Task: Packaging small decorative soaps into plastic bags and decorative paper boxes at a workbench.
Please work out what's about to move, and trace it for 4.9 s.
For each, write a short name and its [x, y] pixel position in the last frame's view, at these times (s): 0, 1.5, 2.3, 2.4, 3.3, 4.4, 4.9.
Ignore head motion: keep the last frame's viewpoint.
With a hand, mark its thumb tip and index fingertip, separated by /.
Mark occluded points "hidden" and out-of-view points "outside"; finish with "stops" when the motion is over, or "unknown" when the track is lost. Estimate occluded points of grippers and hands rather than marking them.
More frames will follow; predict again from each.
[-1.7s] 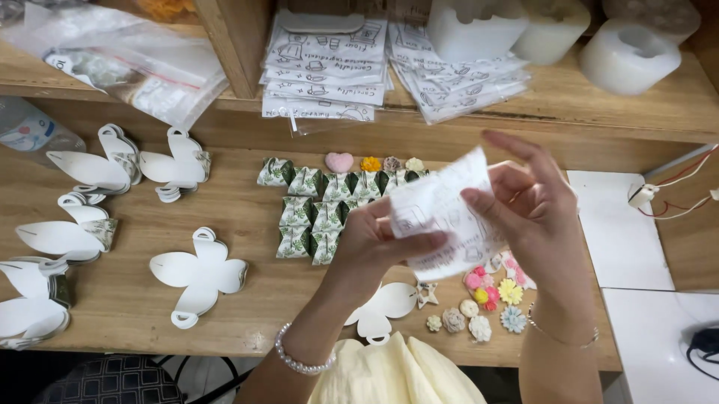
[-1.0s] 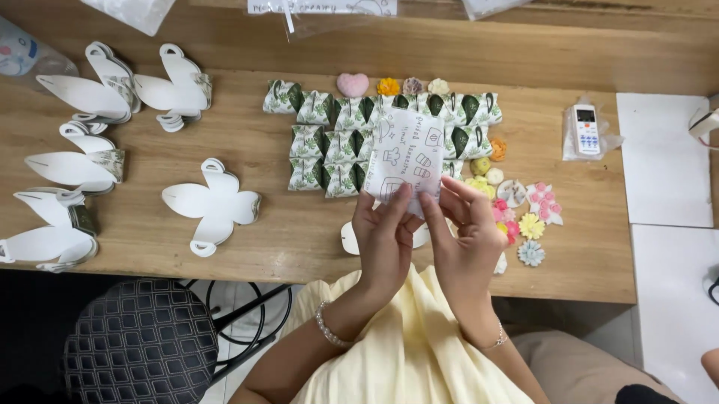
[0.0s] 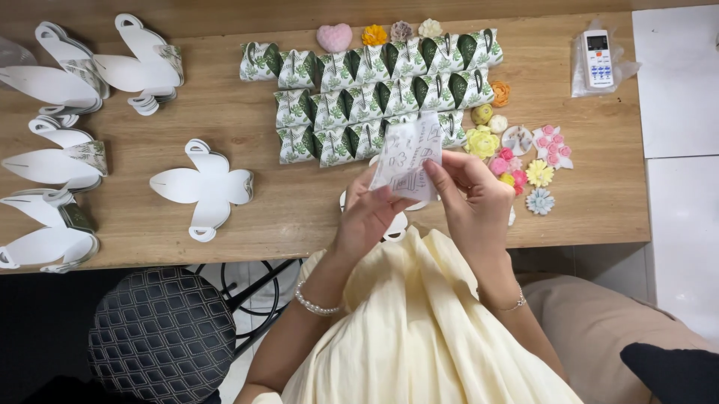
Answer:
printed clear plastic bag: [409, 159] [429, 194] [433, 229] [434, 229] [405, 190] [416, 169] [435, 176]
round cream soap: [496, 192] [496, 192] [496, 192] [496, 192] [481, 198] hidden [451, 182]
left hand: [384, 188]/[403, 157] [419, 215]/[400, 173] [438, 236]/[416, 213] [442, 238]/[430, 210] [390, 188]/[387, 170] [443, 217]/[460, 192] [386, 198]/[368, 141]
right hand: [433, 165]/[438, 152] [456, 196]/[457, 195] [447, 207]/[446, 190] [446, 205]/[445, 191] [480, 210]/[481, 187] [435, 197]/[457, 176] [444, 196]/[467, 162]

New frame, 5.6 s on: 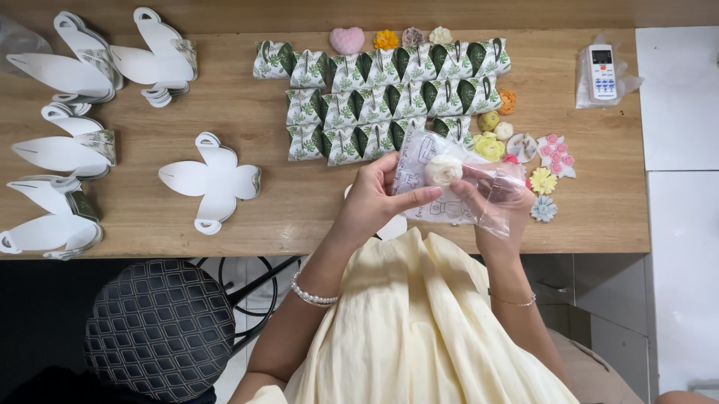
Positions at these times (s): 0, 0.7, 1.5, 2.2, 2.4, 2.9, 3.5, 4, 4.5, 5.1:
printed clear plastic bag: [452, 182] [443, 182] [447, 161] [423, 167] [426, 167] [422, 166] [428, 170] [432, 162] [435, 166] [428, 176]
round cream soap: [443, 171] [418, 176] [437, 189] [411, 178] [417, 175] [421, 187] [427, 184] [433, 184] [438, 182] [427, 177]
left hand: [435, 193]/[431, 165] [434, 183]/[431, 161] [429, 175]/[429, 161] [415, 164]/[389, 113] [412, 160]/[401, 154] [405, 138]/[395, 134] [430, 207]/[422, 143] [425, 186]/[410, 126] [419, 176]/[417, 135] [415, 167]/[399, 157]
right hand: [453, 184]/[464, 169] [447, 193]/[445, 173] [471, 161]/[466, 158] [463, 158]/[469, 146] [460, 159]/[465, 152] [441, 174]/[460, 126] [447, 168]/[446, 142] [452, 174]/[454, 145] [462, 171]/[464, 144] [448, 166]/[448, 151]

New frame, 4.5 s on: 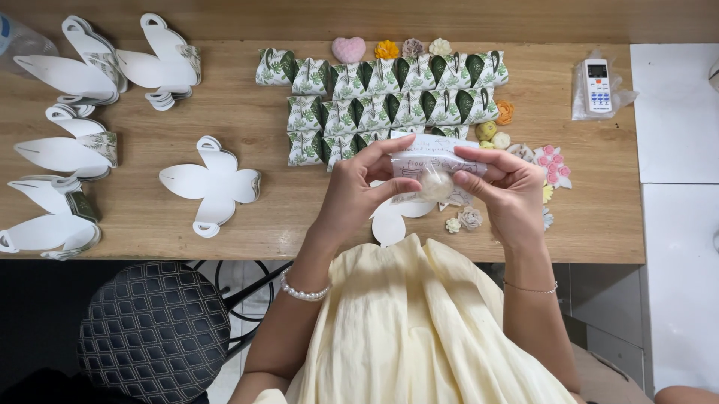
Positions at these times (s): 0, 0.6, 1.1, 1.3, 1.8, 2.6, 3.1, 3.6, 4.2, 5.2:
printed clear plastic bag: [433, 168] [426, 178] [418, 184] [421, 179] [389, 208] [397, 200] [400, 210] [400, 210] hidden hidden
round cream soap: [435, 184] [425, 179] [413, 186] [417, 182] hidden hidden [399, 210] [399, 210] hidden hidden
leaf-print petal-fold paper box: [392, 211] [392, 211] [392, 211] [392, 211] [392, 211] [393, 198] [405, 198] stops
left hand: [417, 178]/[415, 139] [413, 170]/[398, 160] [412, 161]/[399, 158] [430, 155]/[418, 143] [389, 184]/[383, 162] [391, 202]/[380, 190] [389, 207]/[379, 193] [389, 213]/[381, 198] [396, 220]/[387, 189] [385, 185]/[383, 170]
right hand: [459, 174]/[462, 148] [445, 170]/[446, 155] [437, 164]/[437, 146] [417, 183]/[416, 157] [388, 206]/[399, 200] [390, 209]/[402, 188] [438, 220]/[456, 213] [407, 213]/[416, 214] [402, 207]/[408, 206] [419, 202]/[421, 201]

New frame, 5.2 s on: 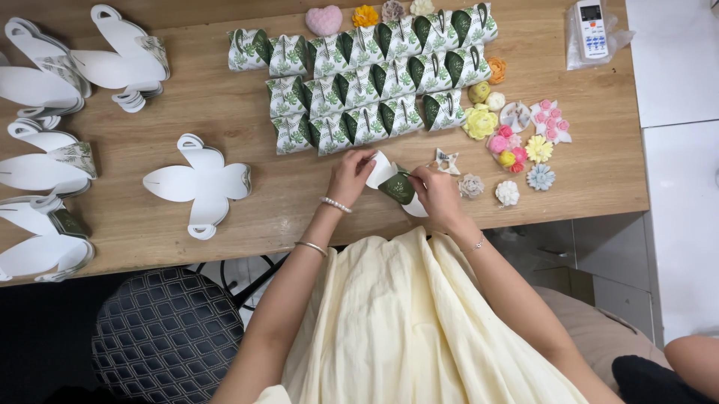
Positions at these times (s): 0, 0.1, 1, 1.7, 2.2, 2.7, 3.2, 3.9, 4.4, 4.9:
leaf-print petal-fold paper box: [397, 185] [397, 186] [400, 179] [404, 159] [394, 156] [393, 149] [384, 157] [377, 157] [343, 141] [278, 146]
left hand: [374, 165]/[371, 149] [375, 166]/[375, 156] [393, 165]/[390, 161] [393, 167]/[388, 166] [382, 164]/[378, 163] [373, 155]/[370, 153] [374, 151]/[376, 148] [364, 155]/[360, 148] [323, 136]/[321, 143] [216, 159]/[199, 144]
right hand: [412, 180]/[414, 179] [410, 178]/[411, 176] [409, 164]/[405, 159] [403, 153]/[408, 156] [403, 148]/[404, 152] [409, 141]/[423, 126] [390, 151]/[394, 146] [372, 160]/[375, 151] [335, 151]/[333, 151] [246, 151]/[245, 151]

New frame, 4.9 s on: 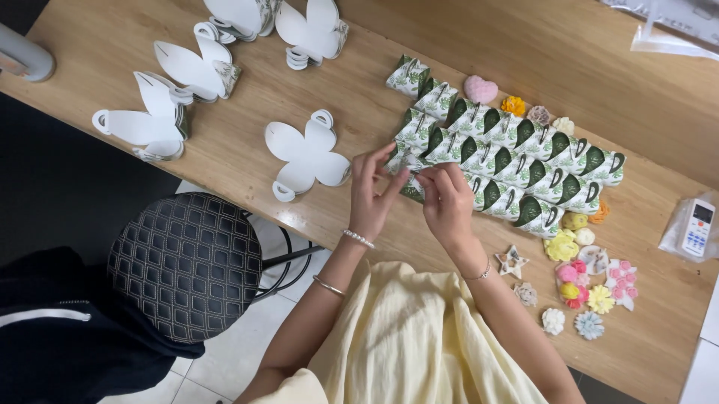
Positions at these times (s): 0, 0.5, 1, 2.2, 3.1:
leaf-print petal-fold paper box: [413, 183] [394, 153] [377, 100] [405, 110] [405, 110]
white petal-shaped paper box blank: [307, 154] [307, 154] [307, 154] [315, 160] [510, 262]
left hand: [402, 168]/[393, 151] [372, 142]/[373, 124] [265, 162]/[267, 156] [279, 125]/[275, 119] [484, 235]/[475, 230]
right hand: [423, 174]/[425, 174] [394, 133]/[397, 134] [385, 84]/[382, 79] [453, 214]/[452, 207] [552, 277]/[571, 259]

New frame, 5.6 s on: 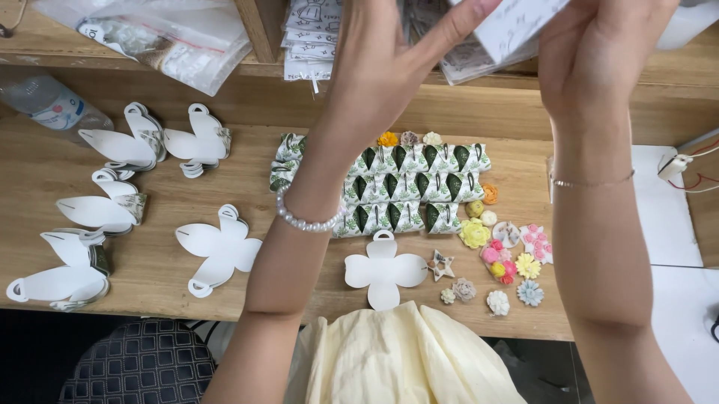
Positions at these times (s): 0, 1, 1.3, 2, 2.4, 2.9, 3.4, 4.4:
printed clear plastic bag: [515, 25] [422, 274] [424, 284] [430, 281] [435, 292] [442, 297] [444, 266] [425, 278]
left hand: [489, 15]/outside [421, 271]/[423, 226] [424, 280]/[428, 219] [423, 279]/[438, 236] [440, 278]/[448, 233] [448, 284]/[464, 257] [442, 280]/[446, 263] [437, 334]/[424, 230]
right hand: outside [426, 263]/[422, 242] [440, 263]/[434, 255] [468, 252]/[464, 249] [465, 260]/[465, 258] [482, 250]/[488, 250] [451, 259]/[447, 250] [429, 282]/[419, 275]

